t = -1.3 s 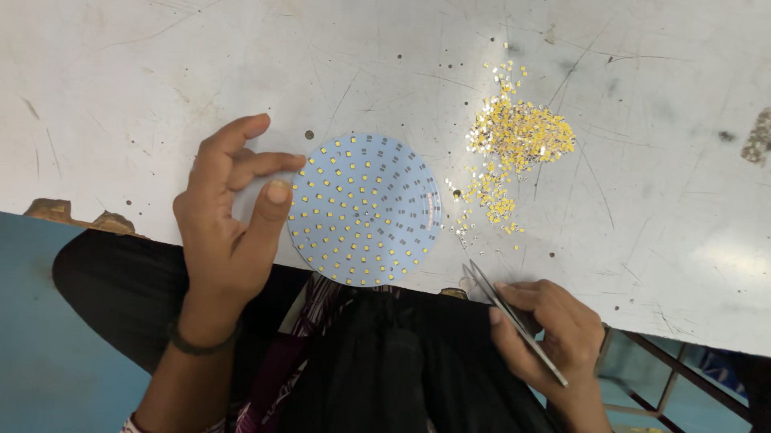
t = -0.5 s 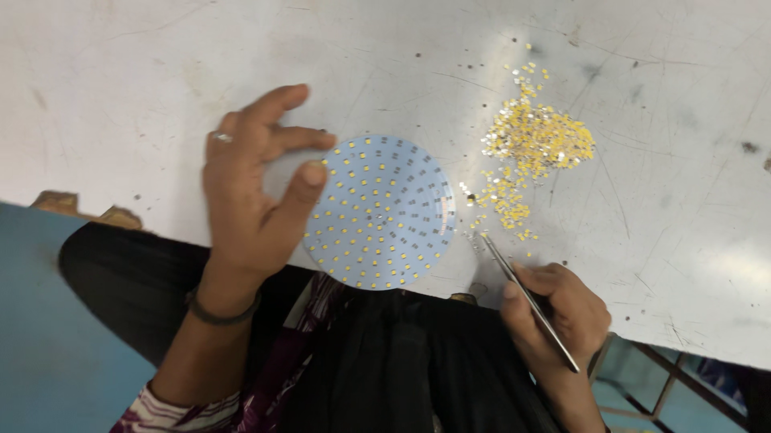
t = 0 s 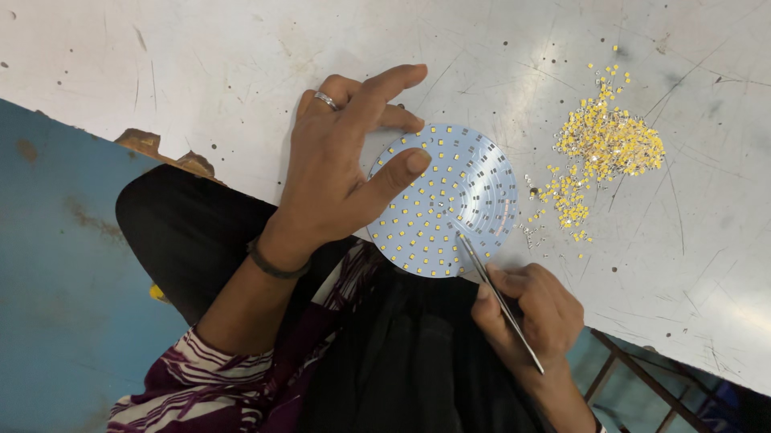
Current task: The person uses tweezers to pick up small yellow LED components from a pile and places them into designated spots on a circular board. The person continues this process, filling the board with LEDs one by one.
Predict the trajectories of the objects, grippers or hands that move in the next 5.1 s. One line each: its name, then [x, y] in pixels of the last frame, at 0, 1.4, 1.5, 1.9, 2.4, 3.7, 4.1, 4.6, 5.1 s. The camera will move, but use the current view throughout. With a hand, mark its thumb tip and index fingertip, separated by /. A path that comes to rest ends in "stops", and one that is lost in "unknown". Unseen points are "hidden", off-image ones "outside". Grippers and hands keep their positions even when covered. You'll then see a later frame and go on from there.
metal tweezers: [501, 302] [580, 289] [581, 288] [557, 317] [493, 297] [580, 291] [528, 299] [544, 280] [595, 296]
left hand: [434, 165]/[412, 80] [433, 185]/[412, 96] [434, 186]/[413, 97] [440, 177]/[427, 87] [443, 181]/[429, 90] [447, 177]/[429, 96] [451, 176]/[440, 77] [442, 187]/[434, 88] [446, 179]/[438, 90]
right hand: [480, 281]/[499, 279] [559, 266]/[573, 257] [560, 265]/[574, 256] [531, 279]/[546, 281] [471, 274]/[490, 271] [560, 269]/[577, 263] [500, 283]/[516, 277] [515, 269]/[522, 251] [556, 271]/[567, 263]

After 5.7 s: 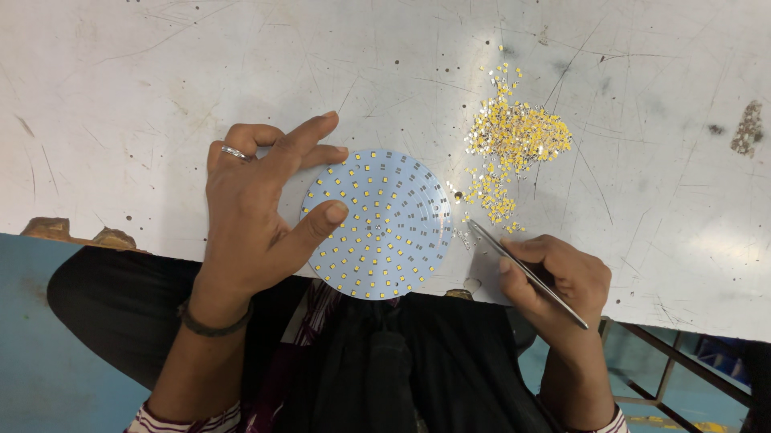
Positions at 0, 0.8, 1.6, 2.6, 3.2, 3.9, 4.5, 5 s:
metal tweezers: [528, 274] [515, 298] [488, 316] [522, 286] [513, 294] [561, 270] [547, 291] [481, 303]
right hand: [504, 253]/[511, 245] [482, 274]/[497, 274] [461, 295]/[474, 286] [499, 265]/[511, 256] [482, 289]/[488, 272] [534, 254]/[547, 245] [513, 269]/[526, 264] [455, 289]/[468, 280]

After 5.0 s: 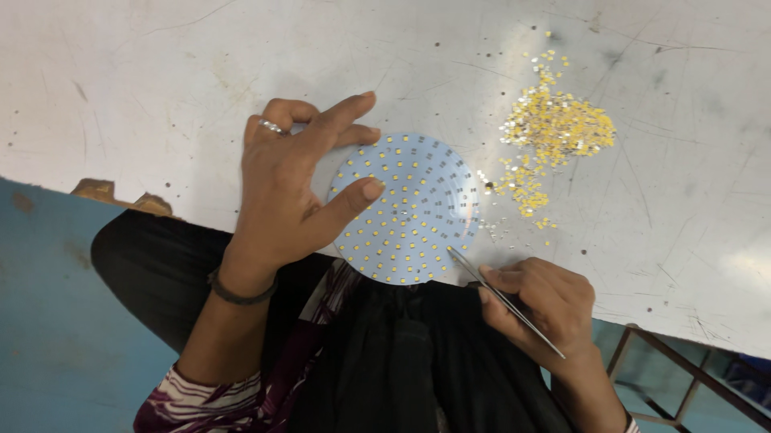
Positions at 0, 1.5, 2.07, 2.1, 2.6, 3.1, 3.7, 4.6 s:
metal tweezers: [507, 302] [496, 296] [594, 289] [601, 296] [585, 290] [519, 305] [606, 293] [546, 312]
round light-blue LED board: [404, 209] [405, 212] [418, 218] stops
left hand: [386, 187]/[363, 98] [421, 175]/[405, 84] [423, 184]/[416, 89] [425, 185]/[418, 90] [427, 190]/[414, 92] [421, 197]/[412, 100] [429, 202]/[423, 100] [431, 200]/[423, 101]
right hand: [480, 286]/[495, 277] [469, 282]/[483, 274] [559, 273]/[571, 269] [569, 270]/[579, 266] [559, 270]/[575, 265] [489, 288]/[507, 284] [572, 270]/[586, 267] [514, 293]/[526, 287]

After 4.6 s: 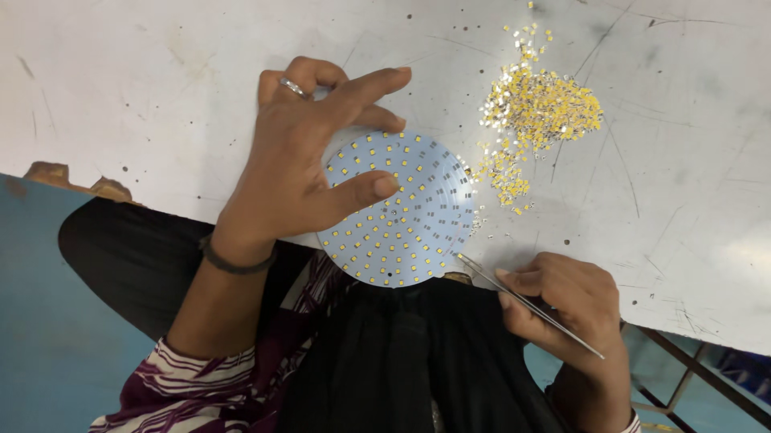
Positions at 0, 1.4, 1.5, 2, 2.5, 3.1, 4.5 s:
metal tweezers: [531, 307] [560, 279] [560, 281] [534, 294] [586, 273] [574, 269] [575, 273]
right hand: [499, 286]/[511, 280] [528, 263]/[548, 252] [525, 265]/[547, 255] [499, 281]/[515, 271] [552, 251]/[565, 244] [545, 250]/[560, 244] [546, 250]/[564, 245]

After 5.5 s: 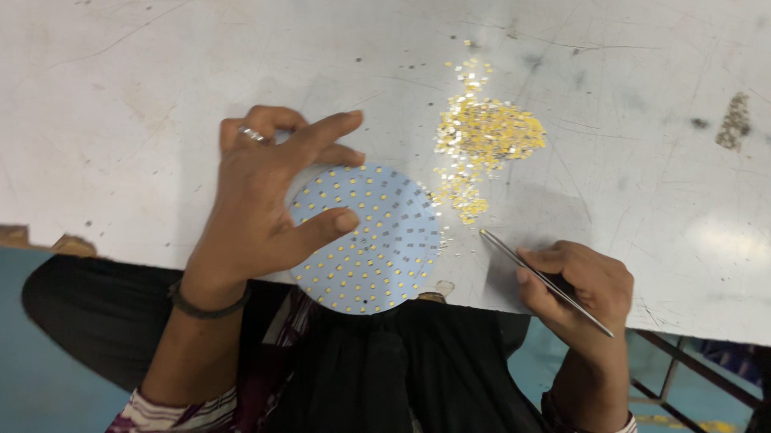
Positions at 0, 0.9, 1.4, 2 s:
metal tweezers: [547, 283] [527, 312] [559, 334] [677, 293]
round light-blue LED board: [364, 239] [364, 239] [410, 240] [386, 252]
left hand: [367, 225]/[355, 114] [360, 218]/[348, 111] [216, 195]/[194, 110] [251, 252]/[209, 137]
right hand: [516, 263]/[530, 258] [488, 299]/[496, 288] [542, 317]/[534, 314] [687, 265]/[676, 266]

